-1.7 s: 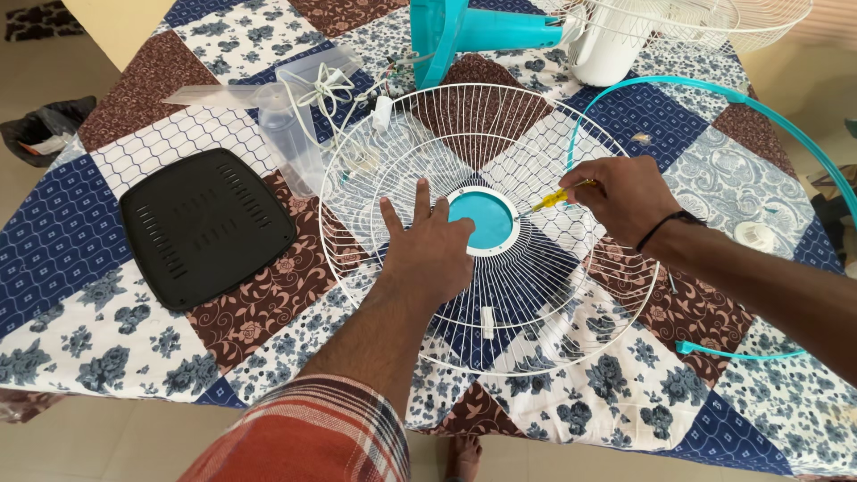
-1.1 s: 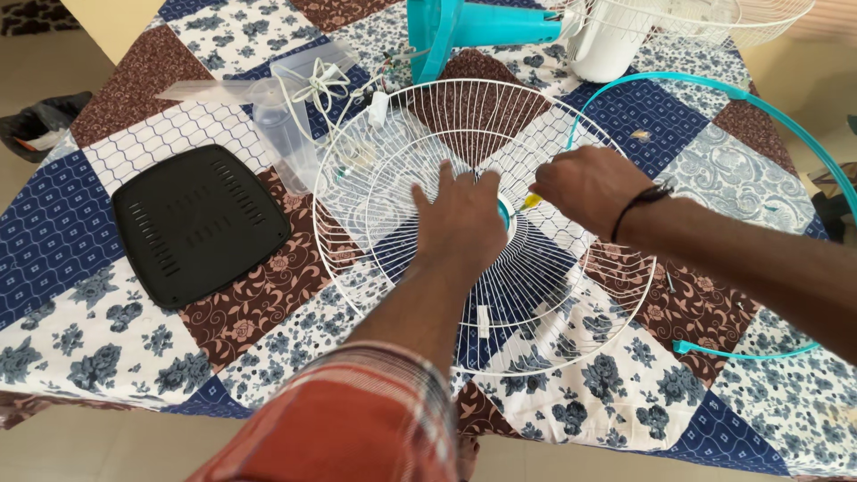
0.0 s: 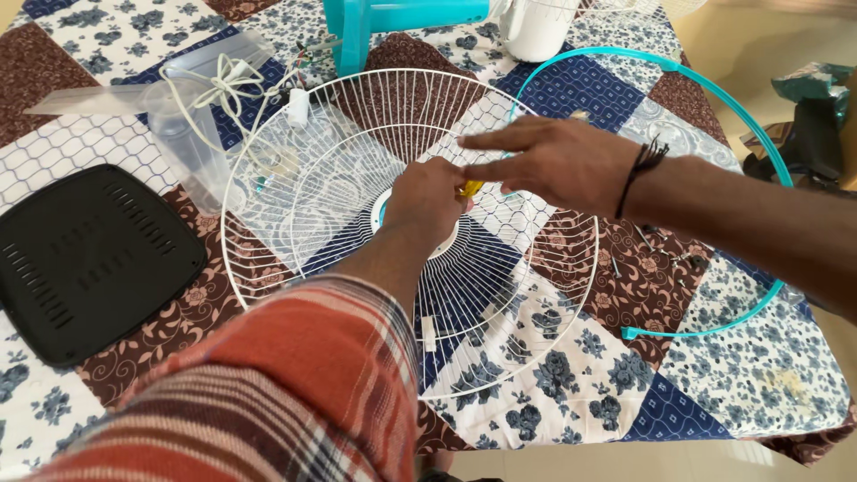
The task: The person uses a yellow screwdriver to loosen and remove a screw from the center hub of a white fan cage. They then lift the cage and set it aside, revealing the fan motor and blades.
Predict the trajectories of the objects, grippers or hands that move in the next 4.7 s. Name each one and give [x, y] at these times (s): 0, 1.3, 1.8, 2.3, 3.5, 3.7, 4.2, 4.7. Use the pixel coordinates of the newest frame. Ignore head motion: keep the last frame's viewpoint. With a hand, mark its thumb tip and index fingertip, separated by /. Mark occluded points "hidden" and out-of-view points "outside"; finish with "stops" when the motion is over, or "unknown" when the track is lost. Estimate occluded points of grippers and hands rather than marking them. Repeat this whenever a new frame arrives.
yellow screwdriver: [469, 189] [474, 193] [470, 186] [487, 188] [474, 186] stops
left hand: [474, 205]/[463, 180] [483, 203]/[469, 193] [477, 199]/[468, 185] [439, 207]/[429, 169] [446, 199]/[447, 166] [476, 205]/[466, 182] stops
right hand: [511, 183]/[461, 170] [482, 182]/[490, 164] [529, 175]/[462, 178] [507, 169]/[503, 167] [481, 156]/[494, 174] [487, 153]/[489, 172] [526, 123]/[472, 95] [486, 177]/[464, 170]

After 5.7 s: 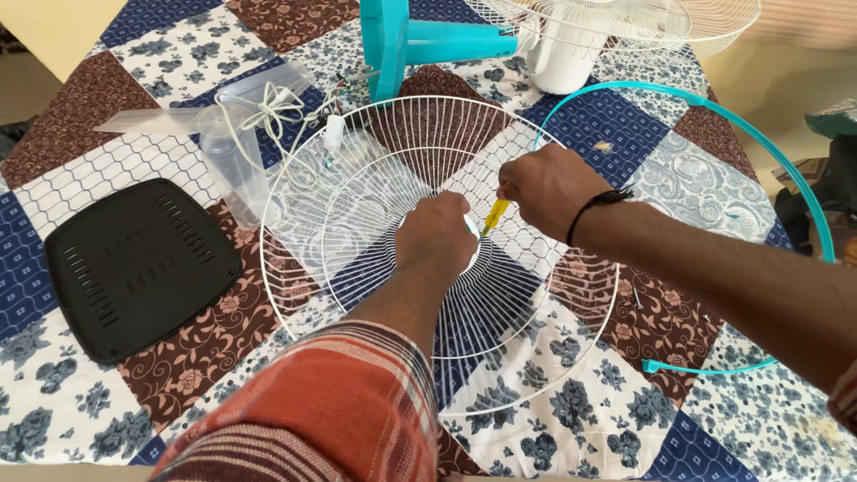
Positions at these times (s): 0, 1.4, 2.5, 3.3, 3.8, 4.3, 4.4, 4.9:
yellow screwdriver: [495, 214] [493, 223] [503, 231] [508, 226] stops
left hand: [465, 237]/[461, 207] [501, 238]/[476, 223] [498, 261]/[489, 226] [511, 236]/[493, 222] [472, 399]/[467, 396] [398, 450]/[393, 439] [390, 457]/[384, 445] [381, 445]/[373, 431]
right hand: [504, 193]/[511, 194] [502, 219]/[489, 210] [507, 213]/[516, 215] [513, 229]/[501, 217] [518, 221]/[507, 208] [526, 211]/[522, 199] [527, 213]/[525, 201] [528, 218]/[524, 208]

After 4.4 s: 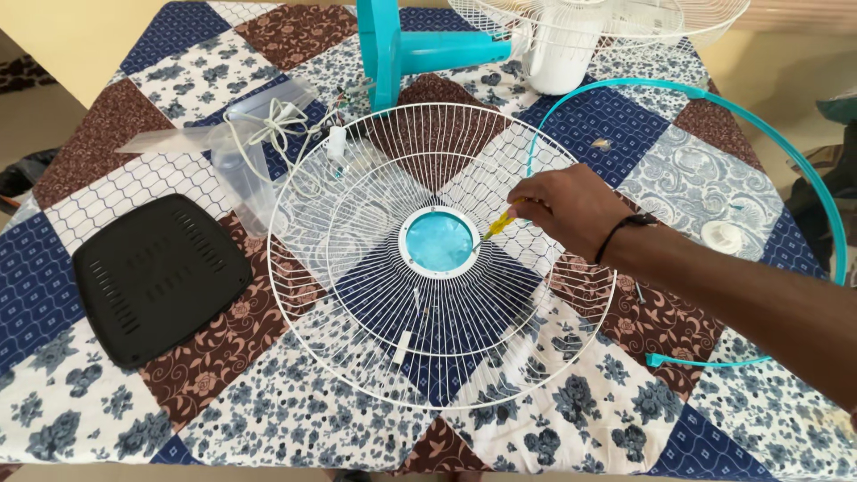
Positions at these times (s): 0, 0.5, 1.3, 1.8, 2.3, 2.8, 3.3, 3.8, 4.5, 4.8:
yellow screwdriver: [498, 226] [499, 229] [490, 231] [475, 229] [476, 224] [490, 224] [488, 228] [487, 229] [479, 227] [466, 231]
left hand: [385, 455]/[380, 444] [377, 443]/[370, 430] [431, 288]/[433, 289] [455, 277]/[452, 260] [466, 275]/[458, 262] [469, 282]/[460, 252] [466, 282]/[455, 251] [467, 281]/[455, 249] [468, 284]/[456, 254] [467, 282]/[458, 261]
right hand: [513, 211]/[512, 200] [515, 216]/[512, 207] [500, 228]/[504, 215] [488, 219]/[490, 211] [488, 213]/[489, 206] [504, 214]/[502, 207] [502, 218]/[500, 212] [502, 219]/[501, 212] [481, 213]/[494, 212] [460, 213]/[480, 217]

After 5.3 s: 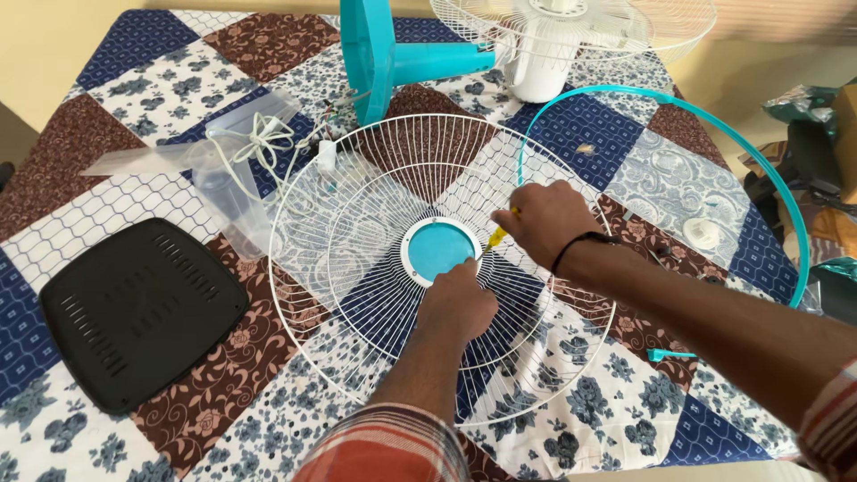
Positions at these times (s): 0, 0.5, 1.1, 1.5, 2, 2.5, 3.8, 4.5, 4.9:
yellow screwdriver: [497, 237] [562, 222] [566, 269] [583, 304] [609, 227] [585, 261] [521, 210] stops
white wire fan cage with teal hub: [441, 252] [431, 262] [442, 257] [458, 266] [475, 270] [492, 266] [485, 265] stops
left hand: [482, 296]/[466, 262] [403, 268]/[389, 240] [310, 298]/[262, 258] [311, 309]/[297, 294] [399, 260]/[375, 232] [502, 276]/[492, 263] [489, 308]/[476, 285] [472, 314]/[456, 288] [473, 314]/[457, 289]
right hand: [493, 217]/[519, 226] [596, 218]/[588, 219] [589, 269]/[586, 279] [612, 304]/[602, 312] [653, 230]/[639, 229] [612, 257]/[604, 250] [538, 202]/[538, 193] stops

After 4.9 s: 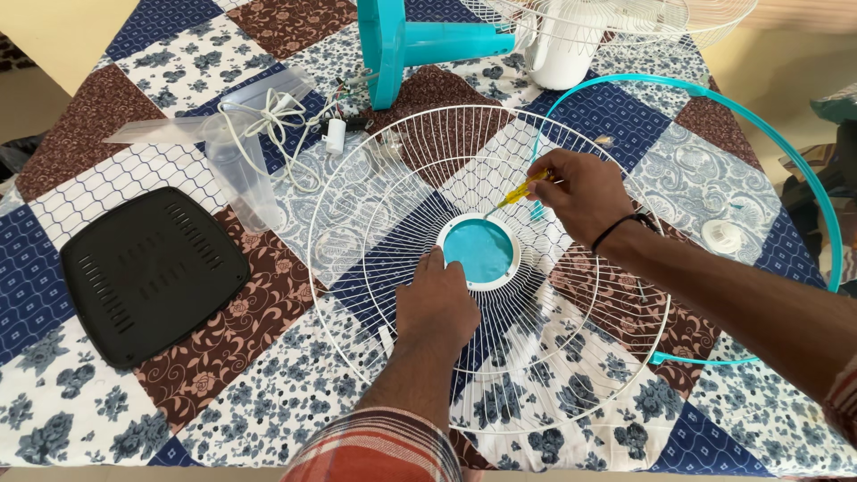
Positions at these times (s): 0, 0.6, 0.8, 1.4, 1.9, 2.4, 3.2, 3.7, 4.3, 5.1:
yellow screwdriver: [517, 194] [509, 198] [499, 202] [499, 194] [504, 194] [507, 178] [500, 197] [499, 196] [502, 188] [500, 189]
left hand: [463, 299]/[450, 273] [465, 294]/[451, 270] [462, 274]/[448, 254] [457, 261]/[445, 243] [498, 207]/[493, 185] [504, 196]/[499, 185] [438, 204]/[436, 183] [498, 215]/[495, 190] [501, 201]/[496, 188] [448, 222]/[445, 197]
right hand: [534, 185]/[533, 176] [522, 191]/[518, 183] [508, 191]/[511, 186] [494, 176]/[526, 179] [500, 176]/[538, 183] [523, 170]/[504, 147] [502, 181]/[528, 184] [493, 180]/[525, 193] [517, 190]/[494, 177] [503, 170]/[532, 178]

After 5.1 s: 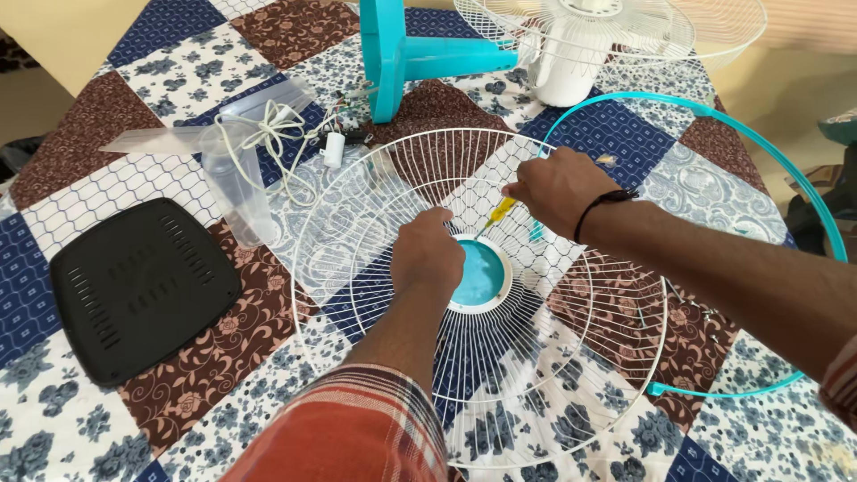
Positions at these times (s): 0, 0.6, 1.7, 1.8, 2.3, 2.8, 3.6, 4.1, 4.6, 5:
left hand: [447, 243]/[445, 216] [506, 228]/[498, 212] [424, 246]/[431, 229] [421, 246]/[429, 231] [435, 259]/[437, 242] [479, 233]/[481, 211] [456, 235]/[454, 207] [408, 269]/[401, 236] [405, 282]/[398, 248] [409, 281]/[398, 251]
right hand: [504, 192]/[535, 199] [499, 206]/[539, 226] [494, 202]/[500, 193] [492, 202]/[510, 196] [502, 193]/[540, 199] [496, 194]/[536, 216] [513, 200]/[509, 192] stops

